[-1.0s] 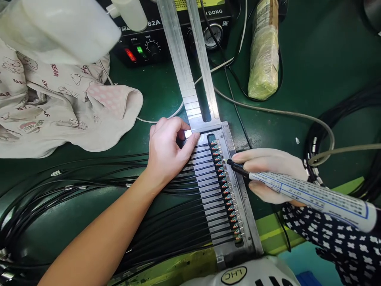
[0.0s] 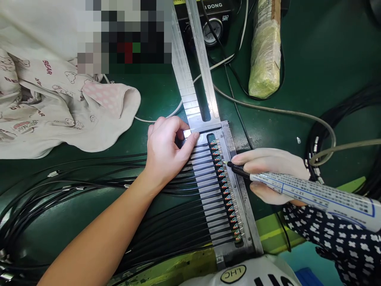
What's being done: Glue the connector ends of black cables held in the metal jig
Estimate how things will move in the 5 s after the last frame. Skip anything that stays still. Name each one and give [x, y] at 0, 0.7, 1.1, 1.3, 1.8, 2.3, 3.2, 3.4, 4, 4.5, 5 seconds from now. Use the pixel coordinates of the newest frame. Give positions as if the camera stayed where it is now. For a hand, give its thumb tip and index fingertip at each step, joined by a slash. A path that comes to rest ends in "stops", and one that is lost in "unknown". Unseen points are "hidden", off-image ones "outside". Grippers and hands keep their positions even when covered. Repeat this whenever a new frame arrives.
pen-shaped glue dispenser with white and blue label: [311, 191] [308, 188] [321, 205] [315, 208] [312, 205] [313, 203] [320, 220] [314, 215] [316, 217] [313, 214] [314, 214]
right hand: [245, 186]/[245, 170] [244, 183]/[244, 164] [253, 196]/[253, 175] [250, 198]/[250, 181] [247, 195]/[246, 179] [248, 194]/[248, 178] [253, 204]/[252, 191] [249, 200]/[247, 189] [249, 202]/[247, 191] [249, 202]/[248, 188] [250, 202]/[250, 188]

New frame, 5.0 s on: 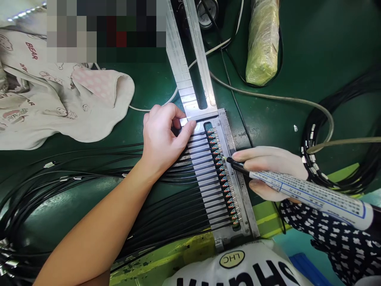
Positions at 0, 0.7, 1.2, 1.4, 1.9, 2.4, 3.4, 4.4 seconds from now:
pen-shaped glue dispenser with white and blue label: [306, 191] [309, 200] [310, 202] [310, 202] [306, 200] [304, 196] [312, 214] [316, 213]
right hand: [246, 185]/[245, 171] [247, 191]/[246, 177] [249, 194]/[246, 183] [248, 192]/[247, 180] [249, 190]/[245, 179] [248, 190]/[247, 174] [250, 199]/[249, 190] [251, 199]/[251, 184]

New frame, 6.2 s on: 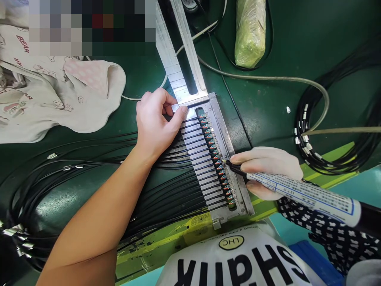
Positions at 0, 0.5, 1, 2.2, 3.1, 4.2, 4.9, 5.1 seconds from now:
pen-shaped glue dispenser with white and blue label: [304, 192] [299, 189] [304, 201] [303, 198] [310, 211] [310, 209] stops
right hand: [244, 182]/[240, 173] [241, 181]/[237, 170] [244, 189]/[241, 181] [245, 188]/[242, 179] [251, 197]/[246, 190] [249, 197]/[246, 188] [246, 194]/[244, 184] [247, 194]/[245, 186]

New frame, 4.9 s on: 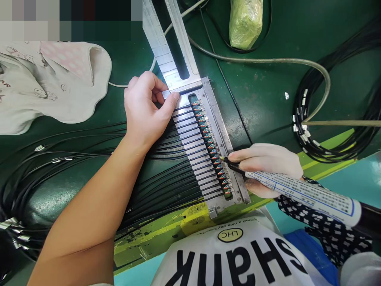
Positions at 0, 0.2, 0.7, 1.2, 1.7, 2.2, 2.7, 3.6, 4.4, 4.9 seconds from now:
pen-shaped glue dispenser with white and blue label: [302, 191] [304, 191] [300, 191] [300, 190] [300, 186] [307, 202] [305, 201] [308, 203] [305, 200] [307, 199]
left hand: [176, 99]/[166, 95] [176, 99]/[166, 95] [181, 101]/[169, 97] [185, 106]/[170, 98] [177, 100]/[167, 96] stops
right hand: [240, 182]/[238, 171] [241, 181]/[239, 173] [243, 184]/[241, 176] [242, 183]/[241, 175] [242, 179]/[240, 171] [247, 190]/[245, 184] [245, 189]/[243, 182] stops

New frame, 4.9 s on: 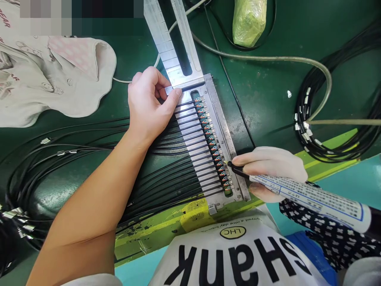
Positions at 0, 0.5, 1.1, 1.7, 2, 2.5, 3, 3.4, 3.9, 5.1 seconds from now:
pen-shaped glue dispenser with white and blue label: [306, 195] [305, 194] [305, 193] [304, 191] [313, 202] [312, 209] [312, 209] [313, 208] [309, 204] [313, 210]
right hand: [246, 184]/[243, 176] [246, 183]/[243, 175] [246, 185]/[243, 174] [247, 182]/[243, 171] [253, 189]/[249, 179] [247, 191]/[245, 181] [248, 191]/[246, 184] [248, 191]/[247, 184] [247, 191]/[245, 182] [249, 192]/[246, 185]

